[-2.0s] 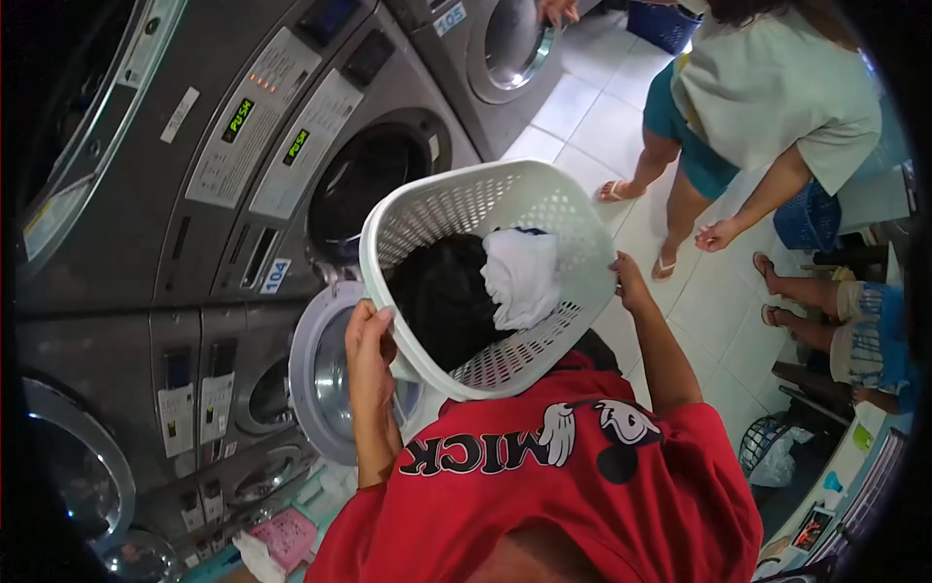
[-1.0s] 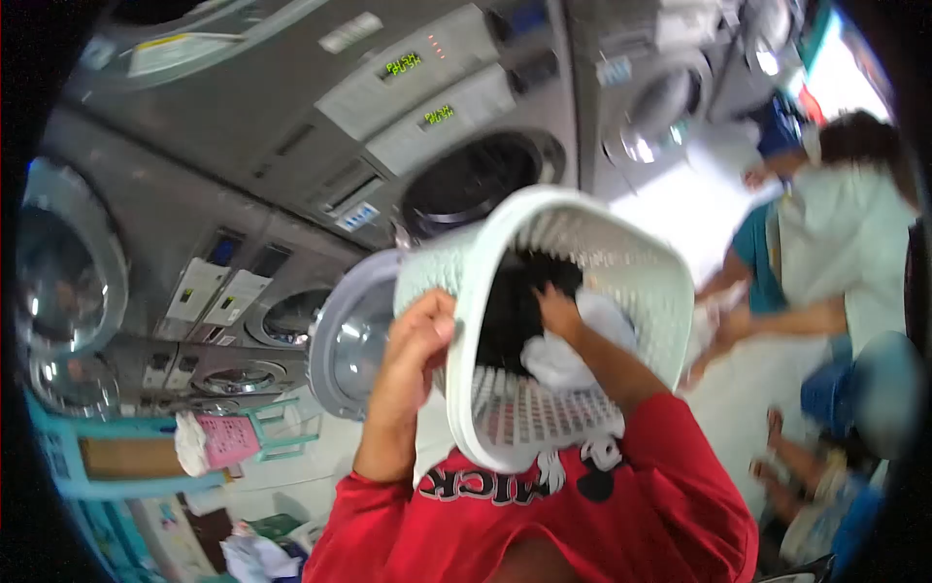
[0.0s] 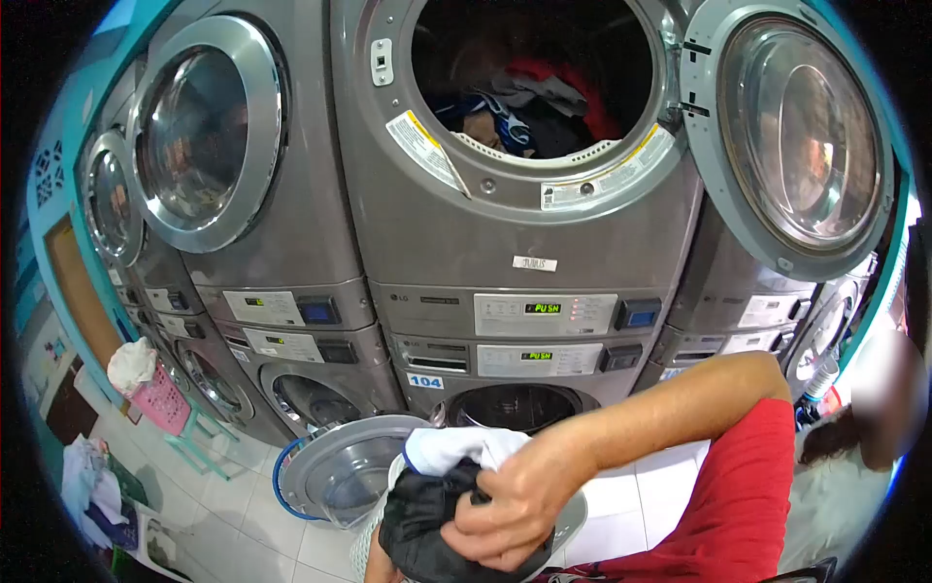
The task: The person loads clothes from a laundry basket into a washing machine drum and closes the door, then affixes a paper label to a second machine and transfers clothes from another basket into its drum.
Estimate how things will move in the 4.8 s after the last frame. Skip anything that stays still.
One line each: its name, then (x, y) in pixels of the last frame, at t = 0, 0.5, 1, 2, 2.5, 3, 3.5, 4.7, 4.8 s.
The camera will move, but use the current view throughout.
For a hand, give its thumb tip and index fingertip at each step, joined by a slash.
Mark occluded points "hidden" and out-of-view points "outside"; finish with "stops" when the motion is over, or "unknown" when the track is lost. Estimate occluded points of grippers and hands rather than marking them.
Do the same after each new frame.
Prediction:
white plastic laundry basket: (488, 532) (494, 495) (476, 540) (464, 570) (440, 525) (464, 524) (451, 547) (447, 520) (473, 518)
light blue garment: hidden (466, 549) (466, 549) (460, 562) (488, 144) hidden hidden hidden hidden
gray garment: hidden hidden hidden hidden (448, 558) (448, 558) (424, 534) hidden hidden
dark colorful patterned clothes: hidden hidden hidden hidden hidden hidden (399, 565) (425, 566) (409, 567)
left hand: (396, 525)/(409, 524) (413, 540)/(427, 532) (414, 547)/(404, 549) (365, 565)/(368, 568) (359, 559)/(375, 548) (378, 548)/(379, 544) (326, 568)/(351, 561) (334, 525)/(332, 520) (320, 532)/(330, 522)
right hand: (498, 531)/(481, 532) (540, 46)/(537, 20) (495, 534)/(476, 528) outside (558, 27)/outside (480, 491)/(466, 486) (457, 552)/(438, 538) (418, 568)/(363, 556) (416, 574)/(364, 556)

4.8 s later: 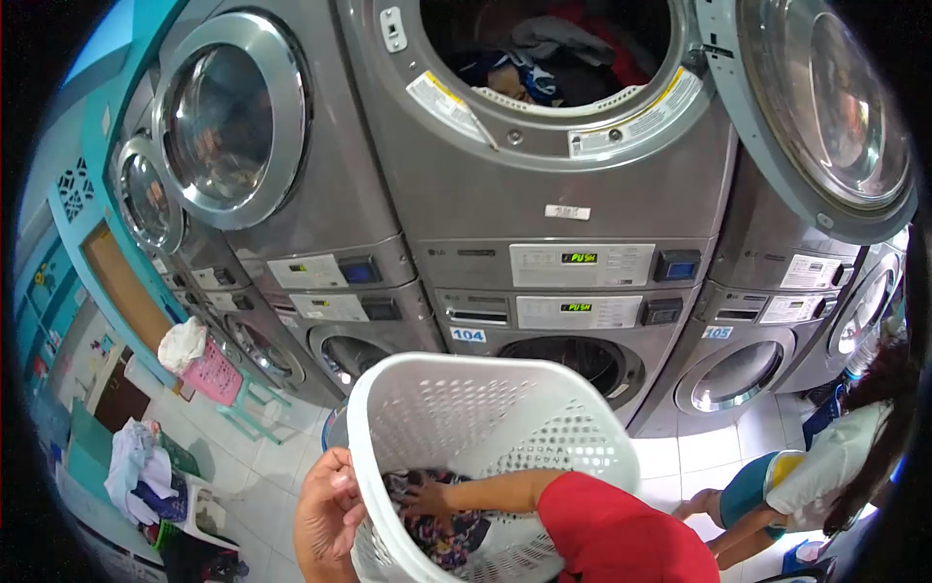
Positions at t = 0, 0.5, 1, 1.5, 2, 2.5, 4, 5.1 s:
white plastic laundry basket: (488, 466) (415, 483) (433, 468) (443, 474) (491, 450) (498, 458) (401, 526) (418, 526)
dark colorful patterned clothes: (440, 520) (451, 476) (496, 30) hidden hidden hidden hidden hidden
round dryer door: (818, 99) (818, 99) (818, 99) (818, 99) (818, 99) (831, 109) (550, 33) hidden
left hand: (338, 473)/(350, 465) (297, 510)/(319, 500) (336, 499)/(348, 501) (347, 484)/(356, 487) (387, 469)/(393, 475) (397, 468)/(402, 472) (348, 553)/(351, 548) (334, 545)/(337, 548)
right hand: (447, 528)/(399, 509) (463, 470)/(454, 469) (583, 51)/(586, 21) (649, 523)/(643, 501) (888, 256)/(902, 281) (894, 251)/(874, 231) (459, 130)/(435, 95) (495, 512)/(498, 489)

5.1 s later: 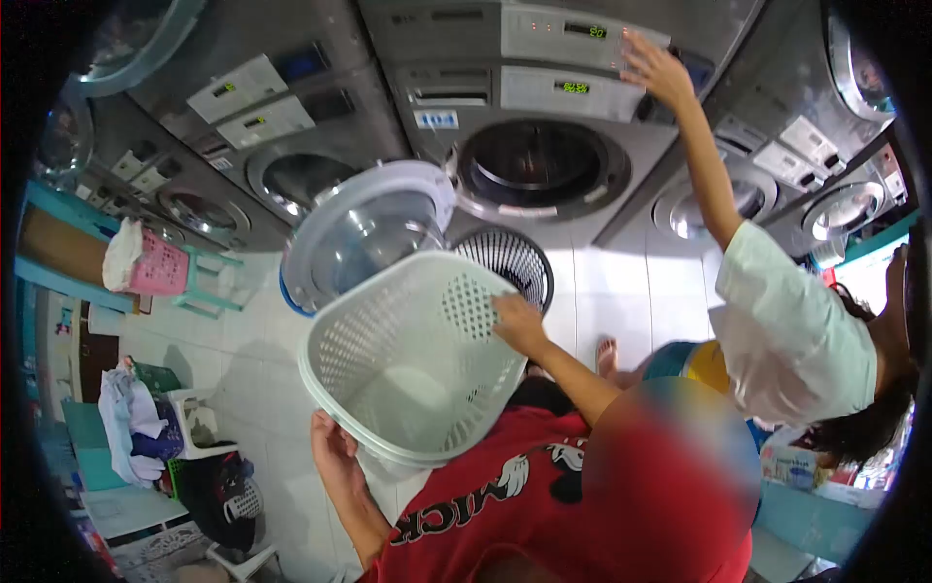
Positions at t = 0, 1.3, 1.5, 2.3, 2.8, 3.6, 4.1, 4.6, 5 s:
white plastic laundry basket: (415, 359) (474, 367) (442, 378) (421, 381) (401, 388) (488, 397) (592, 402) (604, 416) (619, 418)
left hand: (327, 418)/(332, 420) (395, 356)/(385, 349) (361, 351)/(357, 344) (343, 346)/(345, 337) (356, 347)/(357, 339) (403, 348)/(404, 336) (544, 339)/(539, 327) (577, 336)/(572, 320) (365, 215)/(359, 190)
right hand: (493, 327)/(492, 297) (581, 400)/(579, 404) (560, 424)/(557, 427) (535, 451)/(527, 454) (481, 476)/(477, 471) (548, 485)/(549, 478) (597, 491)/(595, 484) (588, 501)/(592, 495) (580, 459)/(579, 466)

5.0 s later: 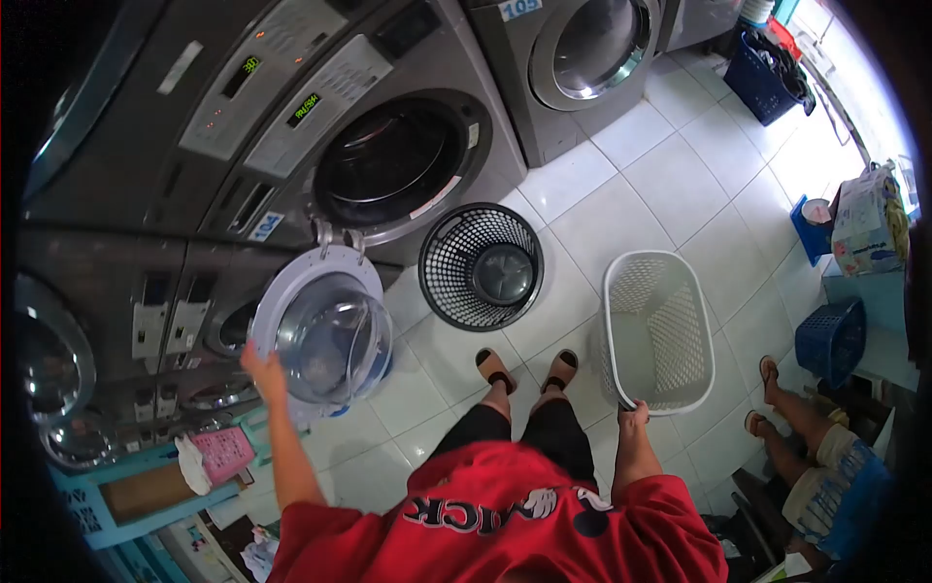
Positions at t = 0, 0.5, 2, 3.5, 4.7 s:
white plastic laundry basket: (655, 332) (652, 347) (685, 371) (848, 133) hidden
left hand: (271, 352)/(252, 339) (255, 345)/(243, 346) (511, 286)/(509, 276) (821, 100)/(811, 113) unknown
right hand: (636, 401)/(642, 405) (617, 411)/(608, 410) (654, 415)/(645, 415) (850, 185)/(847, 190) unknown

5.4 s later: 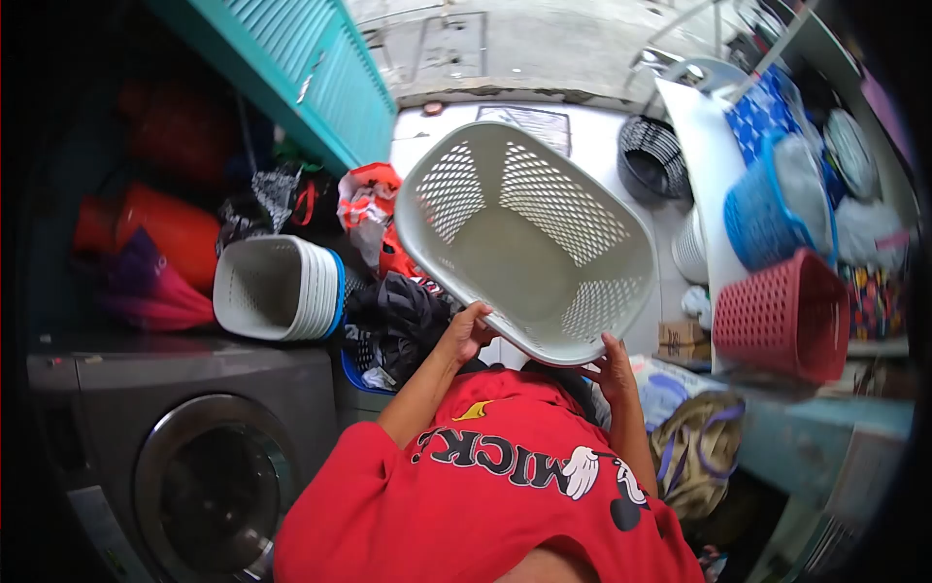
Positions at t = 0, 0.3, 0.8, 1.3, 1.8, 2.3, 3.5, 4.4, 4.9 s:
white plastic laundry basket: (524, 242) (526, 188) (476, 132) (449, 142) (438, 146) (446, 152) (442, 177) stops
blue laundry basket full of dark clothes: (393, 332) (393, 332) (393, 332) (393, 332) (393, 332) (393, 332) (401, 356) (406, 368) (420, 476)
left hand: (489, 309)/(495, 299) (501, 221)/(503, 220) (445, 186)/(445, 189) (465, 321)/(465, 339) (421, 284)/(418, 315) (426, 321)/(423, 339) (454, 355)/(458, 349) (473, 409)/(465, 407) (532, 489)/(525, 489)
right hand: (607, 335)/(603, 330) (610, 220)/(604, 229) (528, 125)/(526, 131) (458, 127)/(461, 137) (458, 131)/(464, 140) (404, 145)/(409, 150) (384, 308)/(388, 305) (363, 317)/(355, 321) (330, 443)/(324, 446)

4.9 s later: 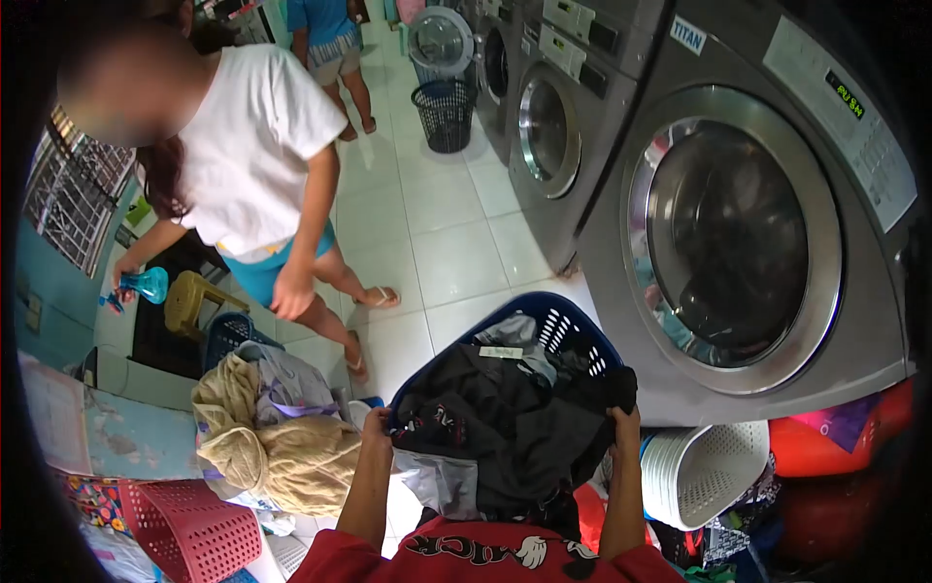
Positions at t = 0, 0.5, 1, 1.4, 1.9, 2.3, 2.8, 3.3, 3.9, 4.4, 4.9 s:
blue laundry basket full of dark clothes: (505, 408) (497, 239) (456, 151) (448, 112) (441, 95) (449, 104) (458, 138) (452, 157) (450, 152) (451, 138) (449, 118)
round black laundry basket: (444, 114) (444, 114) (444, 114) (444, 114) (444, 114) (444, 114) (444, 114) (452, 115) (394, 130) (365, 137) (363, 142)
left hand: (387, 408)/(394, 404) (384, 293)/(386, 288) (368, 191)/(373, 189) (378, 125)/(383, 127) (392, 90)/(397, 92) (418, 89)/(422, 91) (429, 121)/(435, 124) (429, 116)/(430, 121) (369, 131)/(365, 136) (348, 151)/(348, 156) (345, 149)/(342, 157)
right hand: (611, 411)/(616, 395) (590, 191)/(589, 180) (527, 113)/(528, 111) (510, 95)/(516, 95) (488, 92)/(496, 97) (482, 109)/(486, 118) (485, 140)/(486, 148) (467, 154)/(469, 161) (454, 143)/(452, 150) (432, 127)/(428, 133) (473, 111)/(480, 117)

